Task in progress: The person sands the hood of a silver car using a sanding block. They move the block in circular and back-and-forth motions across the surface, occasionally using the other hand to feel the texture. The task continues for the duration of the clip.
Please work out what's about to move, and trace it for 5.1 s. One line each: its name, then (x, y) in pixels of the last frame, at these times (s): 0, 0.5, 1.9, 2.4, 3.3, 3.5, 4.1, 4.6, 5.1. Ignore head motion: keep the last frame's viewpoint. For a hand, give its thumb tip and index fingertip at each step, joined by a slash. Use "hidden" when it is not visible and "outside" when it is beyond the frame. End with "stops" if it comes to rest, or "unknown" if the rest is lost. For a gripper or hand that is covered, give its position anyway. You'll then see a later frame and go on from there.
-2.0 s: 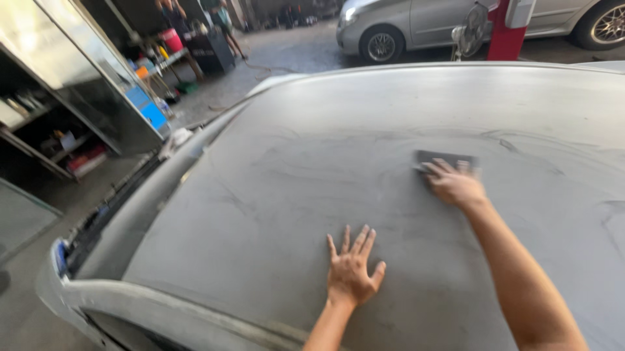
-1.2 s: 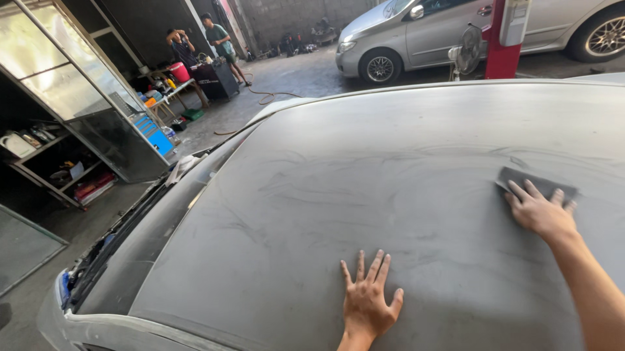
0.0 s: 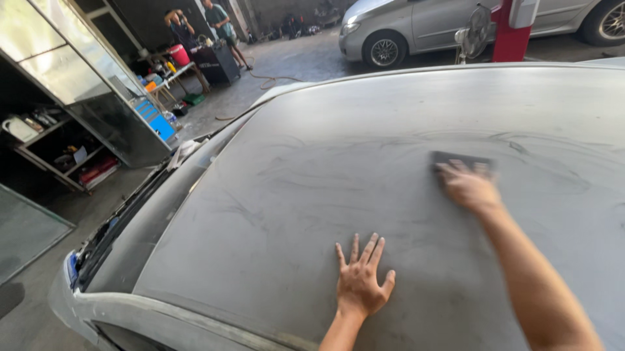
dark gray sanding block: (462, 166) (398, 194) (439, 174) (420, 203) (496, 169) (531, 202) (526, 208) (532, 180) (449, 176)
right hand: (442, 178)/(441, 161) (402, 214)/(397, 194) (427, 192)/(427, 173) (418, 225)/(413, 203) (472, 182)/(472, 165) (508, 225)/(503, 203) (504, 234)/(498, 215) (498, 194)/(501, 173) (446, 195)/(441, 183)

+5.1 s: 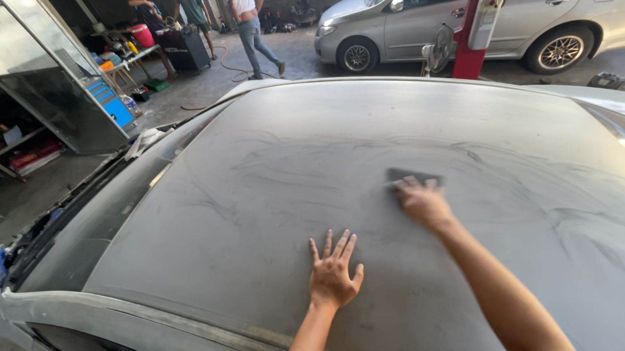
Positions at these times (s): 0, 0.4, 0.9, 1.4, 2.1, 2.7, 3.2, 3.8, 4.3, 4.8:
dark gray sanding block: (414, 180) (434, 218) (493, 210) (497, 182) (502, 203) (496, 192) (440, 175) (434, 181) (420, 209) (438, 257)
right hand: (411, 198)/(407, 186) (435, 237)/(428, 213) (475, 222)/(469, 209) (467, 189)/(467, 175) (472, 207)/(475, 191) (464, 195)/(468, 187) (426, 192)/(422, 175) (425, 194)/(422, 178) (419, 229)/(416, 213) (440, 284)/(429, 257)

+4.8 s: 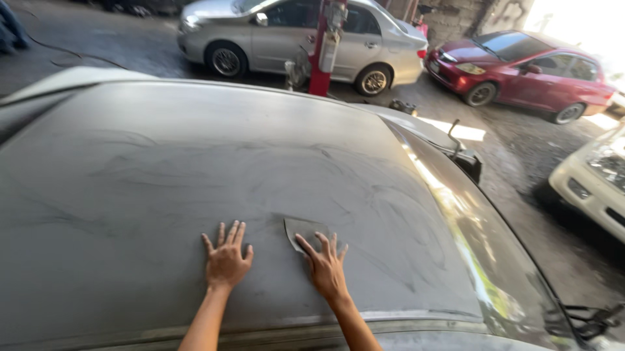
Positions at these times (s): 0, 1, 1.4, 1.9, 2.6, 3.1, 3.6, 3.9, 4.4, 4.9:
dark gray sanding block: (307, 235) (270, 258) (237, 246) (252, 177) (229, 158) (278, 173) (285, 200) (190, 161) (257, 164) (295, 202)
left hand: (250, 246)/(241, 221) (271, 275)/(282, 246) (239, 259)/(260, 238) (267, 190)/(269, 175) (251, 164)/(249, 155) (284, 190)/(288, 178) (287, 215)/(295, 203) (219, 167)/(215, 156) (268, 176)/(267, 165) (294, 215)/(301, 201)
right hand: (309, 255)/(300, 236) (284, 273)/(280, 258) (282, 282)/(284, 256) (294, 291)/(292, 265) (298, 299)/(296, 268) stops

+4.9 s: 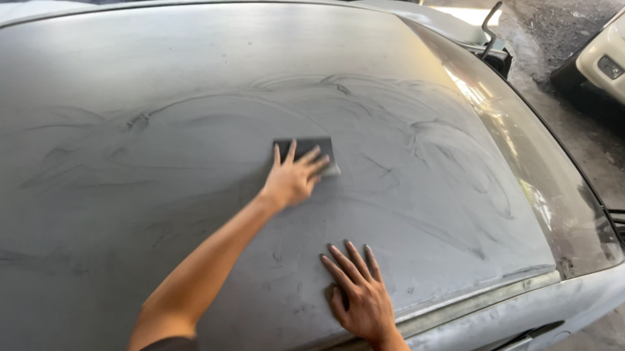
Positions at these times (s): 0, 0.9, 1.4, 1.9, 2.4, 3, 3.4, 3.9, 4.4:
dark gray sanding block: (305, 156) (131, 139) (206, 116) (300, 134) (255, 157) (233, 149) (125, 134) (239, 113) (309, 147)
left hand: (306, 174)/(312, 153) (176, 135)/(163, 118) (235, 129)/(229, 112) (305, 148)/(310, 130) (275, 179)/(278, 160) (259, 170)/(255, 152) (172, 125)/(164, 112) (260, 126)/(257, 113) (316, 165)/(322, 149)

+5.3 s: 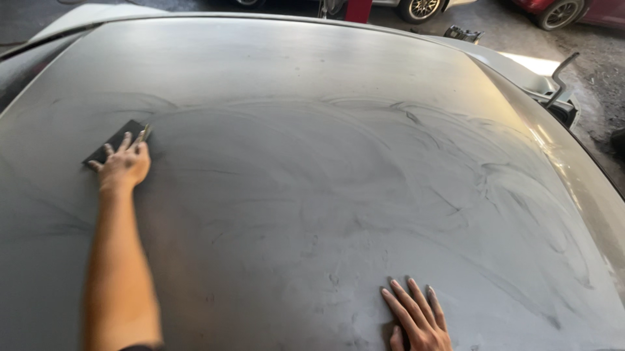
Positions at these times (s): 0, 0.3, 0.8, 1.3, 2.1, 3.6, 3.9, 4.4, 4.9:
dark gray sanding block: (117, 145) (278, 184) (245, 157) (137, 149) (305, 178) (203, 130) (319, 152) (398, 220) (363, 251)
left hand: (156, 143)/(157, 129) (280, 204)/(292, 186) (267, 181)/(270, 164) (172, 153)/(172, 137) (306, 194)/(315, 181) (236, 125)/(229, 120) (338, 172)/(337, 160) (406, 229)/(412, 212) (367, 263)/(376, 248)
right hand: (401, 326)/(390, 292) (402, 321)/(389, 289) (402, 323)/(390, 293) (394, 314)/(387, 290) (401, 326)/(389, 291) (388, 321)/(381, 290) (393, 322)/(383, 286) (388, 297)/(382, 277) (374, 285)/(376, 261)

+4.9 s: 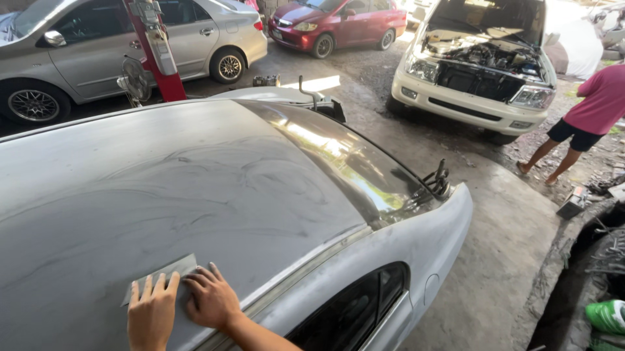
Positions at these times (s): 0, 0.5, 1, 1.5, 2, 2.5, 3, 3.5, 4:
dark gray sanding block: (161, 280) (148, 316) (103, 310) (222, 217) (151, 224) (40, 237) (187, 179) (207, 215) (61, 233)
left hand: (169, 287)/(173, 271) (162, 325)/(158, 300) (139, 303)/(118, 287) (237, 228)/(239, 210) (175, 233)/(176, 215) (85, 216)/(74, 208) (208, 182)/(206, 171) (223, 226)/(225, 210) (106, 209)/(90, 200)
right hand: (190, 299)/(186, 281) (217, 286)/(202, 270) (227, 290)/(210, 276) (245, 291)/(222, 277) (249, 294)/(223, 279) stops

